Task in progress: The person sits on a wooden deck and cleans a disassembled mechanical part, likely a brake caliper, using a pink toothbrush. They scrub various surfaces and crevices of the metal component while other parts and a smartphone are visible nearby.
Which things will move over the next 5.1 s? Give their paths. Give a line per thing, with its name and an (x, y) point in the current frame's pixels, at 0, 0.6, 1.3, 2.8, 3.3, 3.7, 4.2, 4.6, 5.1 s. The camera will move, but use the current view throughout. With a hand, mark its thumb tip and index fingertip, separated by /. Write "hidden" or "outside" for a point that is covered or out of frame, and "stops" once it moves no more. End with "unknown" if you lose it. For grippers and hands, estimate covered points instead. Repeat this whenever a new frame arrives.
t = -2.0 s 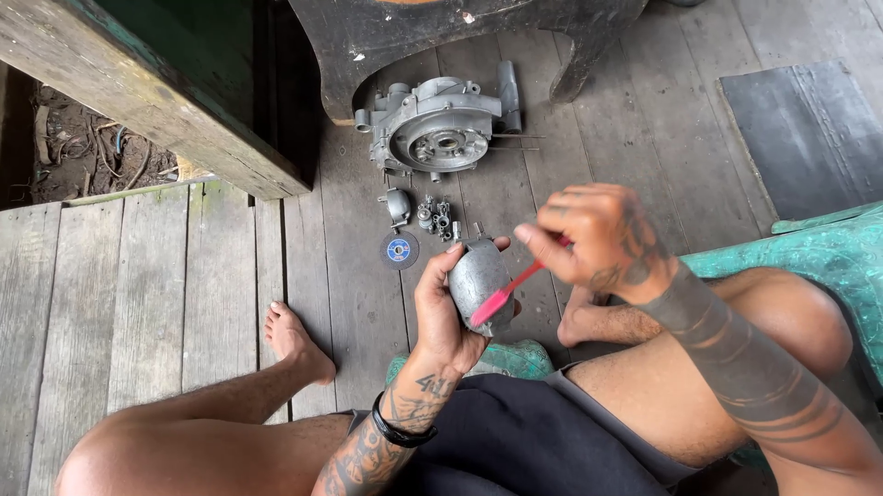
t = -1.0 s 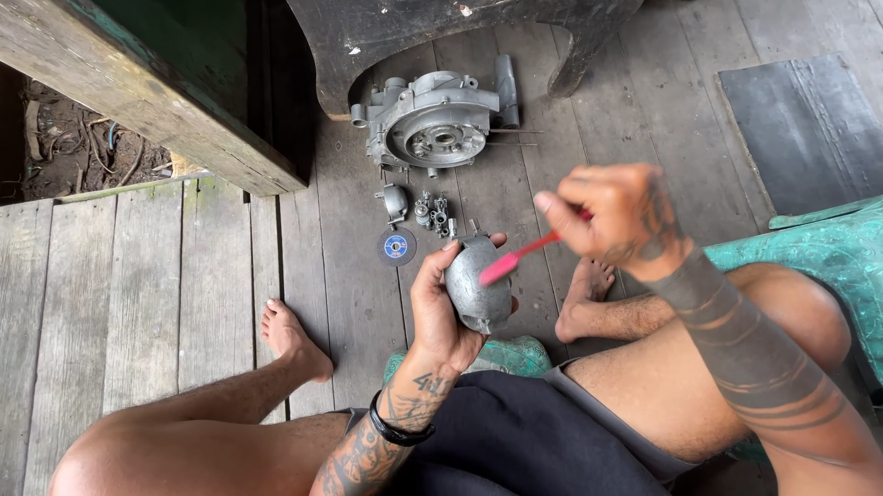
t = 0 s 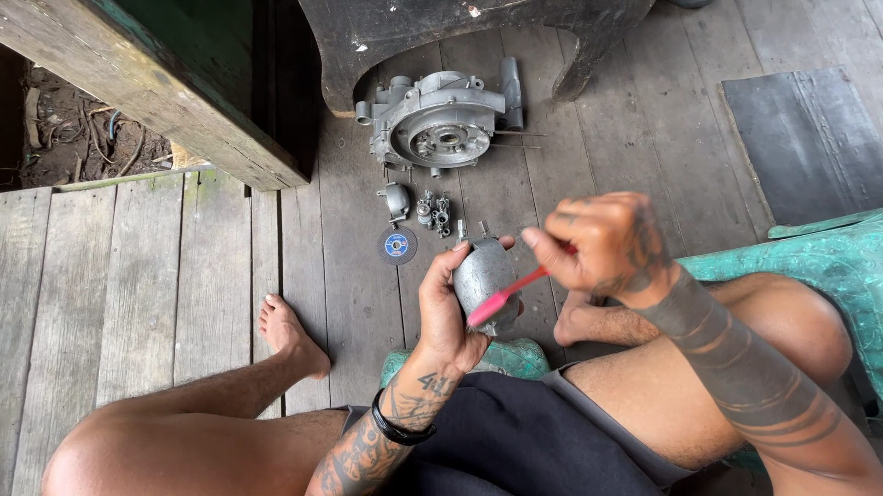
pink toothbrush: (517, 287) (534, 242) (516, 270) (511, 291) (530, 256) (533, 248) (535, 248) (537, 245) (518, 289)
right hand: (530, 226)/(577, 254) (557, 185)/(603, 219) (530, 210)/(577, 242) (524, 229)/(567, 254) (551, 202)/(592, 230) (558, 191)/(603, 224) (561, 193)/(605, 224) (565, 192)/(610, 223) (534, 230)/(579, 255)

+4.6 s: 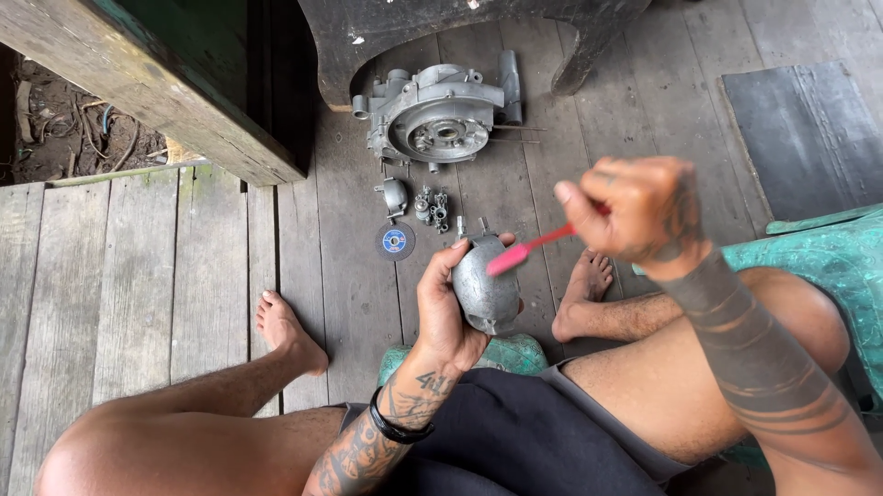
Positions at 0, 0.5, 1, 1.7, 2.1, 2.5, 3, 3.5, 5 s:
pink toothbrush: (538, 241) (519, 286) (512, 296) (524, 255) (529, 215) (490, 115) (461, 68) (457, 80) (471, 49)
rounded silver metal housing: (486, 282) (487, 283) (486, 283) (477, 283) (440, 266) (417, 124) (398, 93) (423, 106) (424, 116)
left hand: (467, 240)/(508, 235) (466, 244)/(506, 240) (464, 246)/(504, 237) (454, 243)/(503, 238) (421, 223)/(472, 220) (397, 59)/(456, 88) (374, 32)/(428, 51) (408, 43)/(439, 72) (406, 65)/(435, 88)
right hand: (567, 187)/(612, 219) (535, 226)/(580, 252) (522, 233)/(569, 258) (548, 193)/(592, 224) (556, 148)/(596, 186) (492, 120)/(559, 73) (450, 81)/(513, 50) (444, 83)/(507, 64) (462, 45)/(519, 56)

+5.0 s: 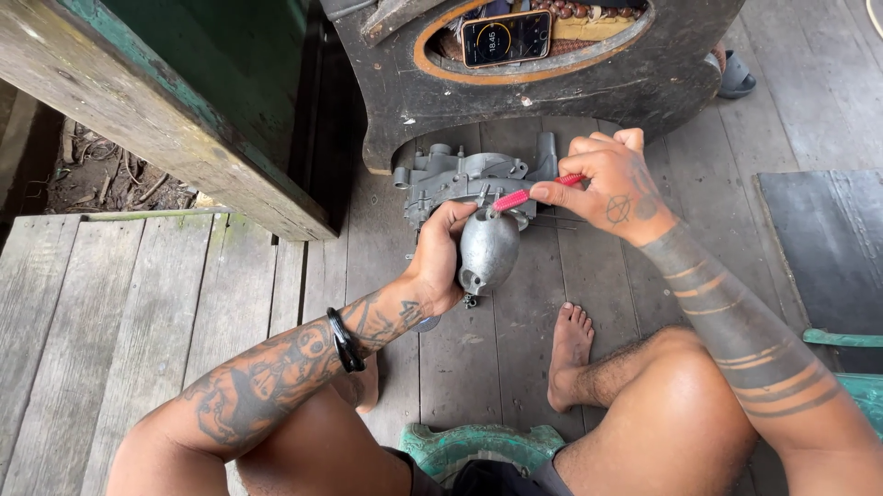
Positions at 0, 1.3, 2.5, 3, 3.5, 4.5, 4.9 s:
pink toothbrush: (538, 190) (546, 206) (544, 209) stops
rounded silver metal housing: (487, 249) (487, 261) (477, 255) (478, 261) (484, 266) stops
left hand: (476, 203)/(500, 222) (489, 227)/(487, 251) (479, 206)/(491, 226) (483, 211)/(493, 230) (487, 224)/(494, 243) (485, 223)/(504, 233) (482, 222)/(502, 237)
right hand: (531, 189)/(584, 199) (538, 206)/(600, 208) (536, 208)/(595, 210) (532, 210)/(592, 208) (534, 209)/(596, 203) (541, 214)/(592, 208) (541, 220)/(592, 212)

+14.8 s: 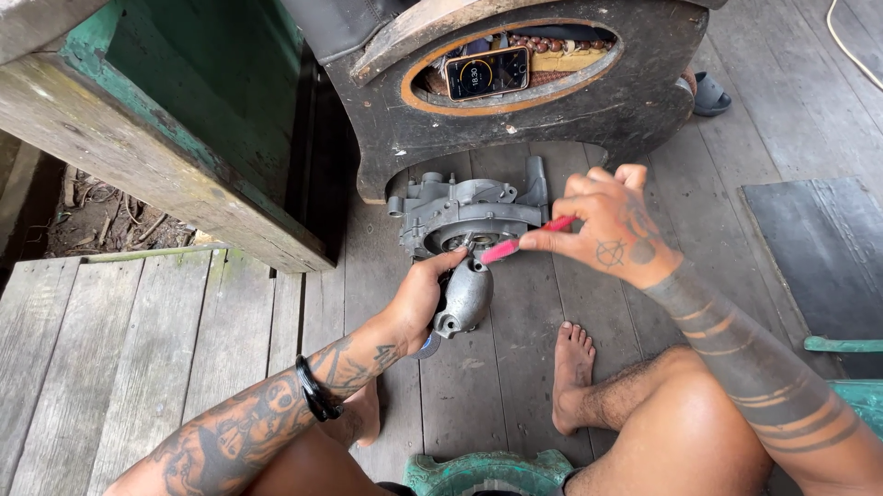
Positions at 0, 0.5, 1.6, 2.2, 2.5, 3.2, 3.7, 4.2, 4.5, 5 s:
right hand: (520, 242)/(570, 235) (520, 244)/(570, 236) (530, 228)/(576, 229) (519, 248)/(561, 238) (519, 249)/(562, 238) (521, 246)/(561, 236) (526, 242)/(568, 232) (526, 243)/(571, 240) (530, 241)/(578, 246) (512, 240)/(552, 237)

